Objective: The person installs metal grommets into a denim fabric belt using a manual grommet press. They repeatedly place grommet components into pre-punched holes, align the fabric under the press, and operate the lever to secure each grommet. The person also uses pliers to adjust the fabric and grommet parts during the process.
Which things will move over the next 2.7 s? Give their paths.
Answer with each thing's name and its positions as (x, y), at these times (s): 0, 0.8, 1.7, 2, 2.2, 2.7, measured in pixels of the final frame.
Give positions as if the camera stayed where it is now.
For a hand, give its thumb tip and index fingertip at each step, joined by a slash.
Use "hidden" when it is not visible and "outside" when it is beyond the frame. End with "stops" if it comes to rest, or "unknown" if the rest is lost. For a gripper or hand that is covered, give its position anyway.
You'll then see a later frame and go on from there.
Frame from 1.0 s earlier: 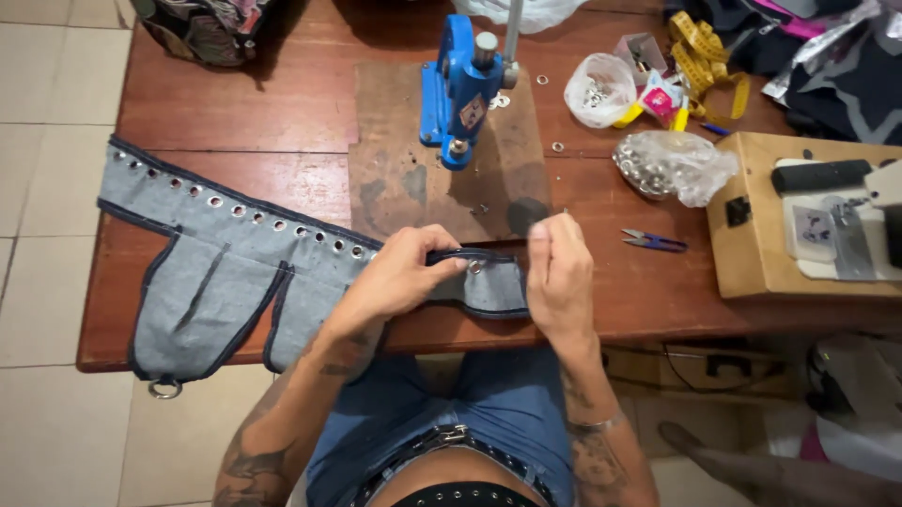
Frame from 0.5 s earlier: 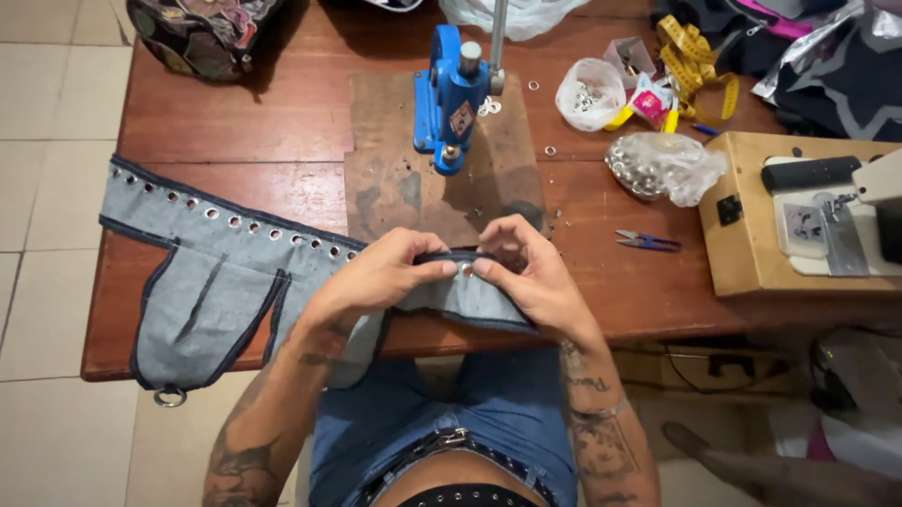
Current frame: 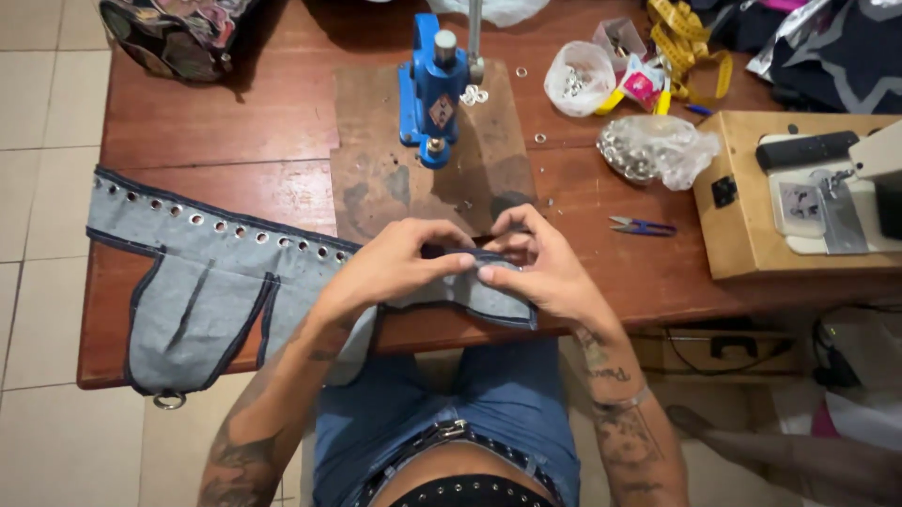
denim belt with pockets and grommets: (273, 277) (276, 274) (285, 262) stops
blue thread snips: (641, 227) (632, 226) (533, 267) (538, 275) (541, 288) (520, 271)
left hand: (470, 264)/(467, 262) (483, 248)/(483, 254) (490, 260)/(501, 235) (480, 278)/(489, 254) (487, 268)/(490, 255) (483, 255)/(488, 243)
right hand: (479, 273)/(496, 227) (639, 240)/(636, 216) (518, 283)/(533, 267) (522, 285)/(533, 269) (518, 297)/(532, 281) (504, 281)/(522, 269)

